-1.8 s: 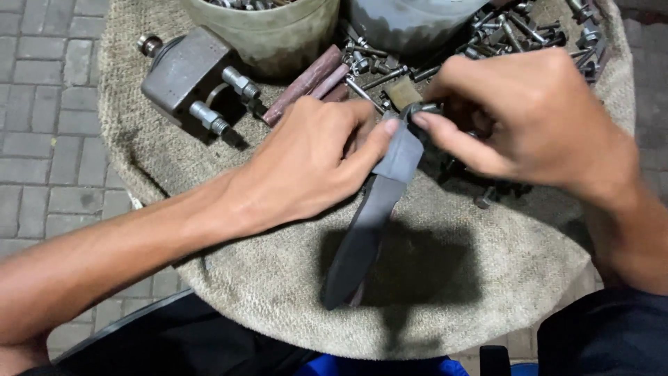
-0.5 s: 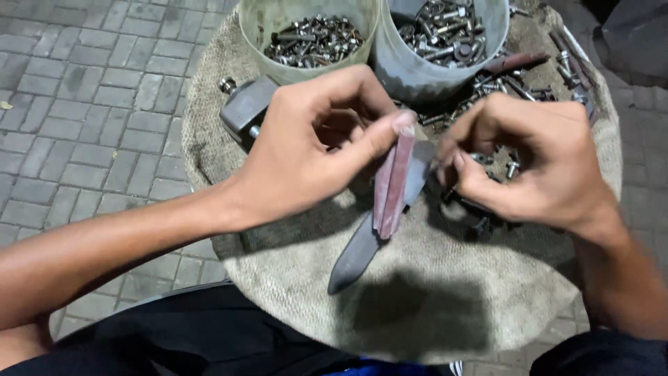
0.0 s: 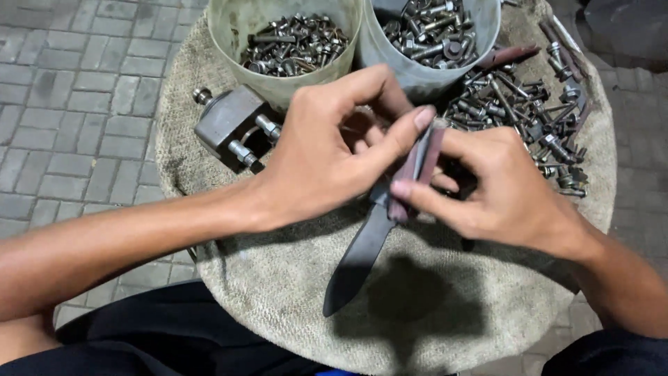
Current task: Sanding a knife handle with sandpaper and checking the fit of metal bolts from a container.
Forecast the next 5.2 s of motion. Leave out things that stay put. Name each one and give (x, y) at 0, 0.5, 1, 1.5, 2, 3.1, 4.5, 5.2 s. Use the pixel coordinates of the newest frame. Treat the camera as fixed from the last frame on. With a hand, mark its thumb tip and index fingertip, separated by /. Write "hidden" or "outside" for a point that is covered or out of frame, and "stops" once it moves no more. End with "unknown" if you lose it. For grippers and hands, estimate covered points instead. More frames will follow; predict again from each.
pink sandpaper sheet: (416, 170) (399, 170) (432, 185) (425, 171) (404, 194) (387, 185) (387, 189) (393, 186)
dark flanged metal bolt: hidden hidden hidden hidden hidden (408, 149) (412, 177) (438, 183)
left hand: (424, 120)/(404, 129) (406, 189)/(401, 144) (390, 173)/(404, 158) (380, 159)/(377, 157) (368, 181)/(396, 190) (317, 178)/(396, 204) (332, 187)/(393, 207) (328, 181)/(400, 204)
right hand: (397, 190)/(403, 175) (409, 202)/(391, 181) (450, 193)/(436, 171) (467, 188)/(425, 155) (450, 208)/(431, 200) (417, 160)/(408, 133) (406, 186)/(403, 175) (436, 195)/(446, 184)

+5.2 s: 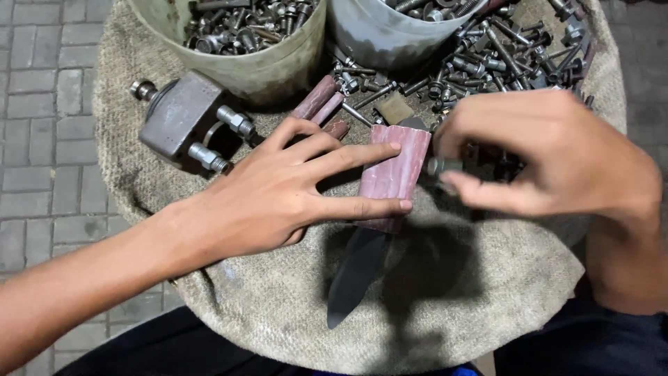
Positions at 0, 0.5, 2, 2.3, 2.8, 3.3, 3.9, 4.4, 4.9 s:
pink sandpaper sheet: (392, 175) (386, 180) (386, 183) (385, 182) (387, 180) (387, 188) (385, 184) (389, 187) (392, 186)
dark flanged metal bolt: (444, 166) (415, 160) (405, 179) (400, 189) (400, 174) (407, 151) (396, 200) (407, 158) (415, 146)
left hand: (316, 177)/(404, 198) (306, 184)/(407, 200) (314, 181)/(408, 209) (314, 193)/(404, 210) (311, 189)/(410, 215) (313, 182)/(418, 229) (330, 203)/(397, 233) (324, 187)/(419, 230) (327, 193)/(420, 227)
right hand: (443, 181)/(453, 166) (414, 181)/(411, 149) (405, 185)/(403, 178) (398, 195)/(399, 192) (401, 176)/(400, 179) (399, 165)/(413, 152) (398, 191)/(397, 199) (403, 168)/(410, 167) (408, 157)/(427, 144)

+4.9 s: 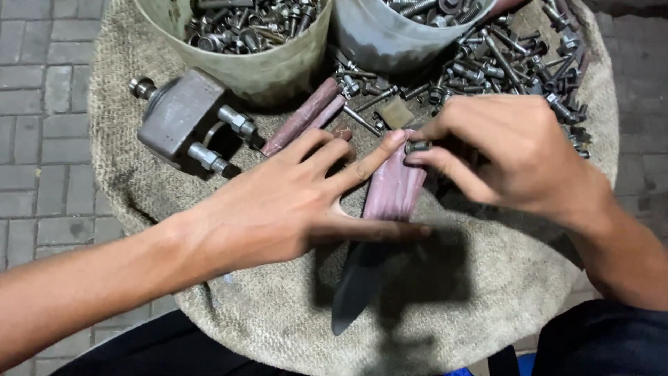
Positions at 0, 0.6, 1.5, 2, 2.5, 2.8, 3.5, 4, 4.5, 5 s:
dark flanged metal bolt: (419, 146) (409, 159) (397, 203) (409, 155) (413, 146) (413, 140) (408, 205) (411, 199) (423, 157) (421, 161)
left hand: (330, 193)/(425, 228) (330, 202)/(424, 227) (325, 205)/(411, 226) (319, 196)/(423, 229) (327, 193)/(424, 229) (330, 196)/(422, 229) (321, 197)/(415, 222) (324, 192)/(421, 225) (335, 194)/(424, 226) (335, 201)/(426, 221)
right hand: (412, 157)/(431, 145) (411, 163)/(409, 164) (399, 207)/(392, 203) (405, 165)/(403, 156) (406, 159)/(413, 138) (410, 149)/(411, 139) (412, 215)/(410, 209) (415, 207)/(412, 202) (420, 175)/(421, 144) (420, 178)/(429, 150)

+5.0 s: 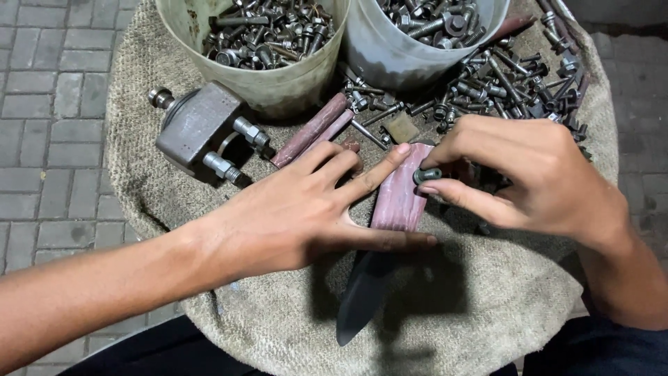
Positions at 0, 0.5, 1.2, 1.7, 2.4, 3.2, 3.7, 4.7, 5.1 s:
dark flanged metal bolt: (427, 175) (426, 172) (424, 183) (431, 156) (419, 226) (419, 205) (429, 166) (410, 211) (443, 128)
left hand: (342, 213)/(432, 235) (329, 204)/(433, 240) (327, 204)/(430, 237) (341, 209)/(432, 234) (345, 223)/(423, 235) (339, 215)/(422, 238) (331, 202)/(432, 238) (330, 214)/(412, 233) (325, 201)/(431, 238)
right hand: (426, 192)/(435, 165) (422, 188)/(435, 165) (422, 194)/(426, 186) (425, 164)/(446, 152) (426, 225)/(424, 230) (418, 213)/(420, 212) (432, 175)/(440, 172) (412, 215)/(414, 214) (436, 133)/(451, 126)

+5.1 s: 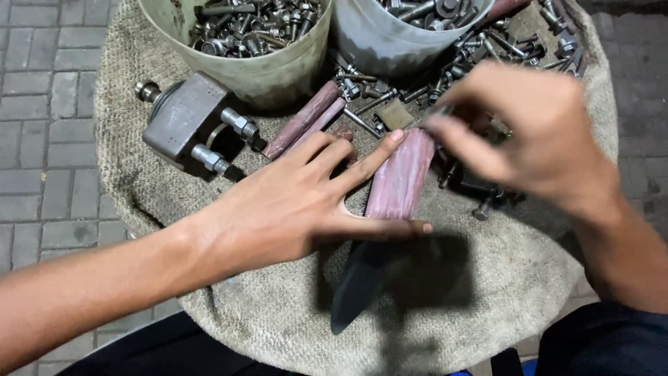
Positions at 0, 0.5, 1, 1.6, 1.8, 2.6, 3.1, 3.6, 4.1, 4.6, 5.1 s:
pink sandpaper sheet: (402, 178) (403, 176) (396, 178) (397, 178) (394, 174) (395, 178) (394, 176) (387, 189) (390, 186) (355, 156) (374, 173)
dark knife with grey handle: (372, 250) (372, 250) (372, 250) (372, 250) (372, 250) (372, 250) (372, 250) (369, 249) (355, 261) (327, 239) (345, 260)
dark flanged metal bolt: (436, 113) (494, 103) (420, 141) (420, 140) (408, 179) (416, 160) (415, 150) (402, 177) (384, 121) (403, 97) (396, 118)
left hand: (319, 191)/(426, 226) (318, 188)/(430, 223) (345, 201)/(424, 228) (332, 195)/(422, 225) (320, 196)/(413, 223) (323, 198)/(422, 224) (337, 201)/(422, 224) (346, 202)/(419, 222) (354, 207)/(415, 228) (299, 196)/(359, 204) (349, 211)/(389, 220)
right hand: (429, 119)/(444, 111) (506, 90)/(476, 110) (416, 148)/(427, 132) (415, 144)/(422, 130) (407, 181)/(405, 182) (415, 170)/(423, 164) (418, 156)/(423, 156) (404, 187)/(407, 178) (376, 125)/(385, 108) (396, 104)/(403, 80) (388, 120)/(396, 98)

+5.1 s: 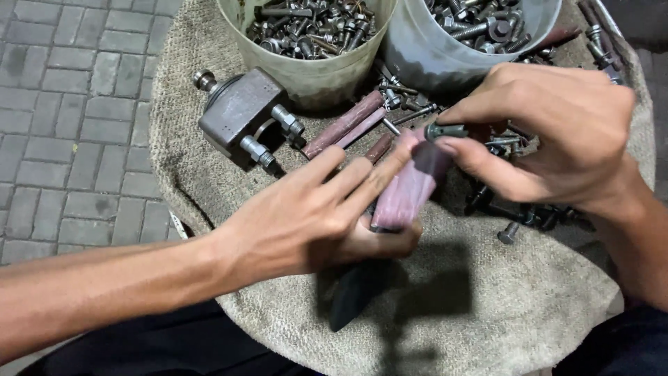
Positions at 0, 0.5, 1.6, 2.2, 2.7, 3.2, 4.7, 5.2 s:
pink sandpaper sheet: (410, 183) (413, 173) (389, 163) (381, 164) (379, 160) (381, 165) (381, 165) (381, 159)
dark knife with grey handle: (371, 263) (378, 266) (360, 246) (356, 240) stops
dark flanged metal bolt: (445, 132) (444, 139) (427, 141) (405, 131) (389, 178) (406, 127) (403, 129) (385, 187)
left hand: (381, 216)/(420, 230) (355, 197)/(438, 219) (333, 202)/(399, 206) (314, 209)/(409, 200) (322, 216)/(400, 207) (352, 262)/(412, 208) (319, 285)/(406, 206) (329, 279)/(394, 217)
right hand: (437, 133)/(446, 113) (434, 141)/(446, 119) (416, 151)/(430, 130) (400, 136)/(413, 125) (381, 189)/(389, 174) (399, 135)/(409, 126) (397, 139)/(409, 123) (381, 196)/(385, 185)

